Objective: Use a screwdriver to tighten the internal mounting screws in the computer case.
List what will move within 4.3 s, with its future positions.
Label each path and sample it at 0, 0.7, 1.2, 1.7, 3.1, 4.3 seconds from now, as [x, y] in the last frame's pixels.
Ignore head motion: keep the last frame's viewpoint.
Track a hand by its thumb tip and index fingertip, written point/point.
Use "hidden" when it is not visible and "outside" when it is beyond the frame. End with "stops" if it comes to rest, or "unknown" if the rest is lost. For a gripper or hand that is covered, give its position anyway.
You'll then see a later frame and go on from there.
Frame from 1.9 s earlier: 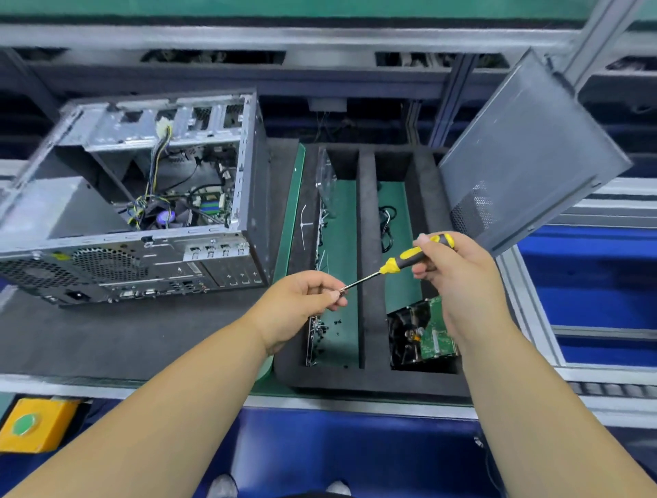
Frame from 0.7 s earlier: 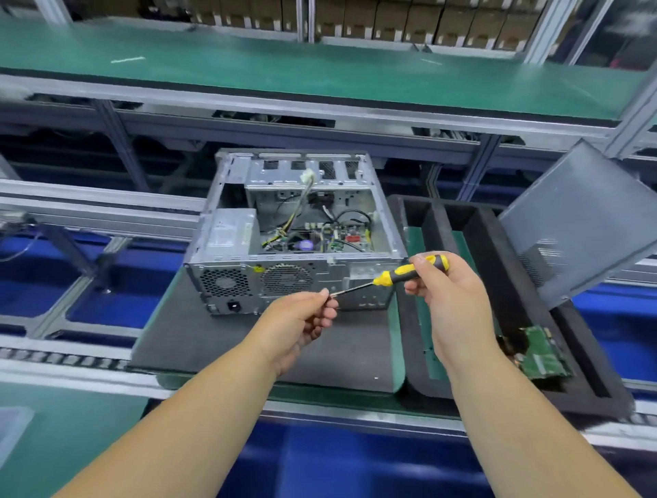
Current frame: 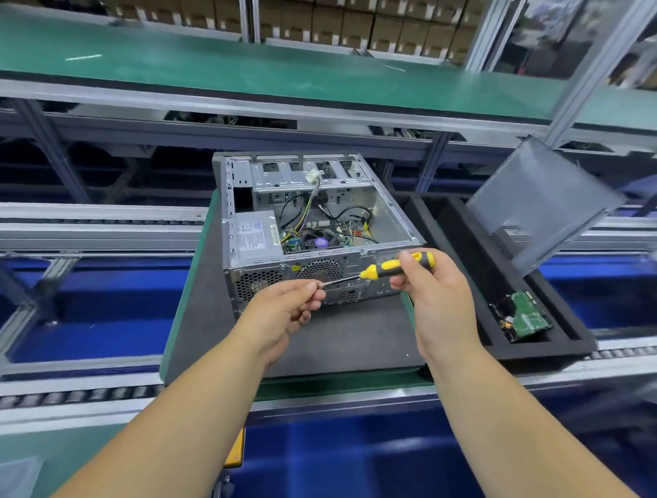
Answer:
yellow and black screwdriver: [377, 271] [363, 304] [358, 331] stops
left hand: [314, 286]/[320, 285] [325, 251]/[335, 246] [337, 259]/[327, 240] [334, 253]/[325, 239] [334, 253]/[325, 242] [334, 253]/[319, 247]
right hand: [405, 253]/[398, 262] [363, 313]/[360, 306] [357, 332]/[355, 337] [354, 327]/[351, 333] [356, 321]/[345, 338] [357, 321]/[346, 339]

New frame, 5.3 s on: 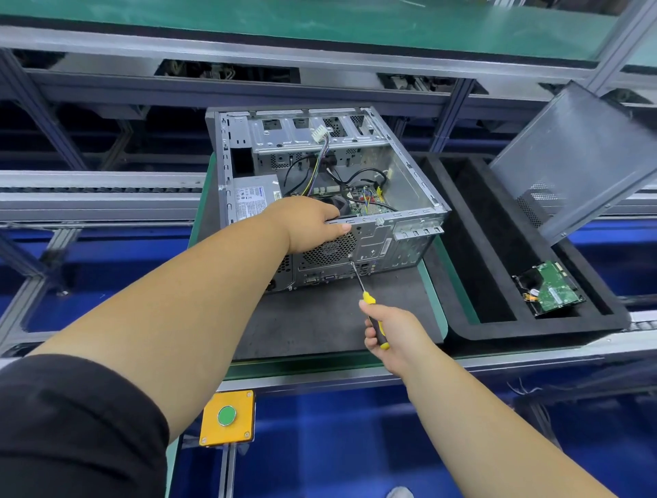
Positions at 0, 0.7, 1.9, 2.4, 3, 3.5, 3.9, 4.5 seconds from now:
yellow and black screwdriver: [370, 303] [369, 302] [370, 302] [370, 303] [366, 304] [367, 302] [374, 303] [472, 288]
left hand: [347, 223]/[331, 217] [348, 223]/[333, 215] [347, 224]/[332, 214] [347, 224]/[330, 217] [348, 224]/[332, 216] [348, 223]/[331, 216] [349, 226]/[338, 211] [435, 251]/[435, 232]
right hand: [359, 299]/[361, 312] [371, 294]/[361, 314] [377, 294]/[357, 315] [376, 295]/[356, 315] [363, 295]/[359, 312] [368, 295]/[358, 311] [375, 296]/[367, 316] [482, 292]/[478, 297]

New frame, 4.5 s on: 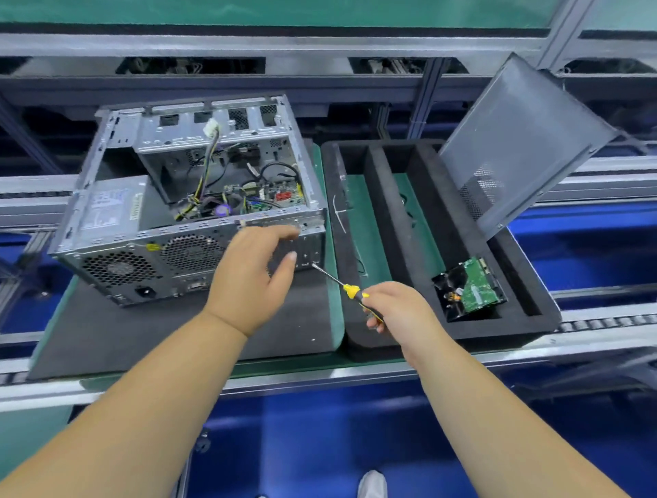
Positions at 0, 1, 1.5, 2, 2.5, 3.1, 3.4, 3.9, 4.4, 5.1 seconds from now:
yellow and black screwdriver: [353, 293] [418, 281] [397, 288] [382, 295] [381, 300] [395, 289] [415, 265] [457, 228] [475, 201] [245, 261]
left hand: [289, 255]/[295, 233] [356, 279]/[367, 267] [362, 281]/[371, 271] [352, 277]/[369, 273] [352, 277]/[370, 274] [354, 277]/[370, 272] [360, 275]/[373, 269] [399, 266]/[409, 261] [399, 238]/[402, 239] [213, 282]/[219, 282]
right hand: [363, 297]/[359, 302] [419, 269]/[424, 271] [393, 276]/[400, 283] [378, 282]/[386, 288] [375, 291]/[379, 294] [391, 275]/[397, 284] [418, 247]/[424, 257] [467, 203]/[471, 220] [493, 176]/[489, 190] [260, 236]/[264, 250]

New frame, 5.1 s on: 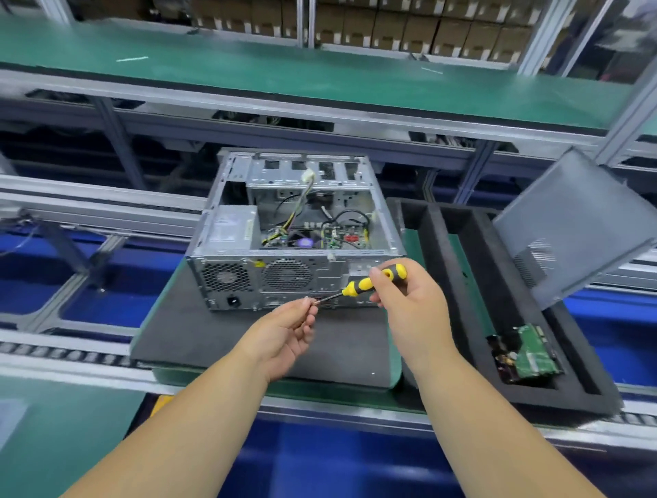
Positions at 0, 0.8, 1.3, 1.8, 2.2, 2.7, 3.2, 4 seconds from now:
yellow and black screwdriver: [356, 287] [257, 343] [263, 340] [262, 338] stops
left hand: [310, 301]/[316, 303] [258, 292]/[269, 295] [267, 298]/[278, 299] [267, 297]/[275, 296] [267, 294]/[275, 297] [267, 295]/[275, 297] [270, 299]/[275, 298] [271, 300]/[274, 302]
right hand: [372, 270]/[374, 281] [249, 351]/[259, 348] [253, 345]/[261, 346] [256, 341]/[260, 345] [255, 340]/[258, 345] [259, 336]/[251, 347] [272, 331]/[250, 347] [258, 333]/[253, 346]

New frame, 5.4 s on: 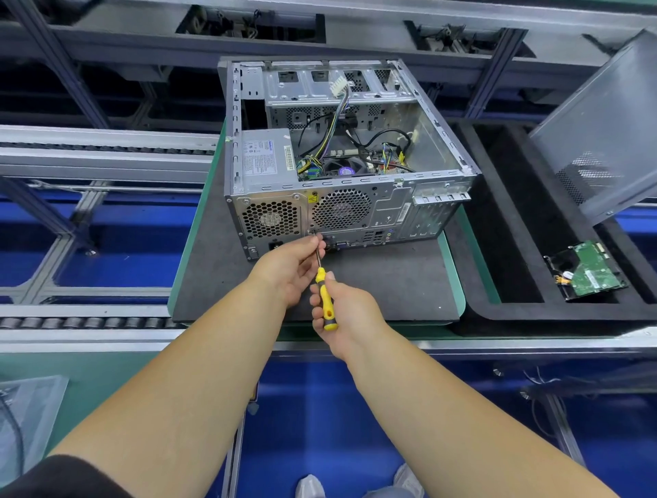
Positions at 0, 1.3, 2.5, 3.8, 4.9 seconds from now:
left hand: [316, 242]/[321, 238] [340, 168]/[327, 156] [349, 194]/[308, 191] stops

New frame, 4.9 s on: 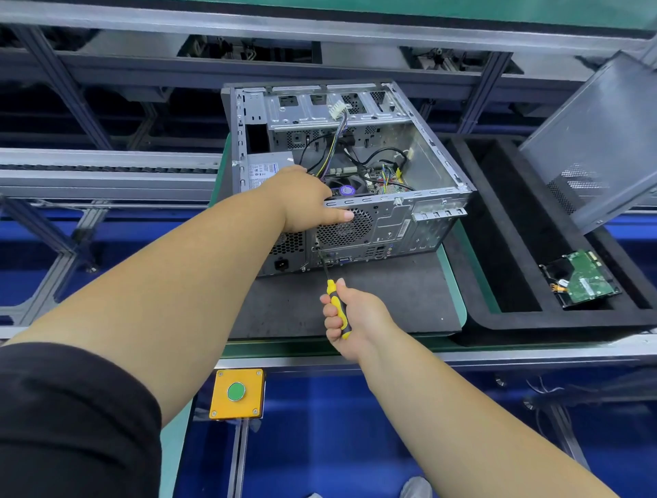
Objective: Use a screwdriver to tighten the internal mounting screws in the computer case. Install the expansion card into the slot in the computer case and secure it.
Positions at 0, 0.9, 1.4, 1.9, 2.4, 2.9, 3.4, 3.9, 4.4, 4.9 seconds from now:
yellow and black screwdriver: [333, 292] [432, 246] [537, 196] [534, 243] [523, 252] [523, 254] [523, 254] [523, 254] [523, 254] hidden
hard drive with green circuit board: [579, 278] [579, 278] [579, 278] [579, 278] [579, 278] [579, 278] [570, 280] [621, 196] [525, 101] [411, 122]
left hand: [352, 214]/[313, 214] [372, 181]/[381, 167] [508, 184]/[524, 159] [519, 224]/[537, 207] [518, 228]/[529, 214] [538, 220]/[548, 209] [579, 214]/[594, 204] [570, 170]/[591, 157] [459, 108]/[477, 97] [361, 111]/[366, 105]
right hand: [337, 283]/[319, 302] [423, 251]/[409, 254] [529, 197]/[529, 194] [528, 243]/[539, 251] [520, 253]/[530, 254] [561, 231]/[565, 232] [570, 264]/[581, 262] [624, 186]/[649, 198] [533, 109]/[534, 114] [430, 133]/[432, 137]

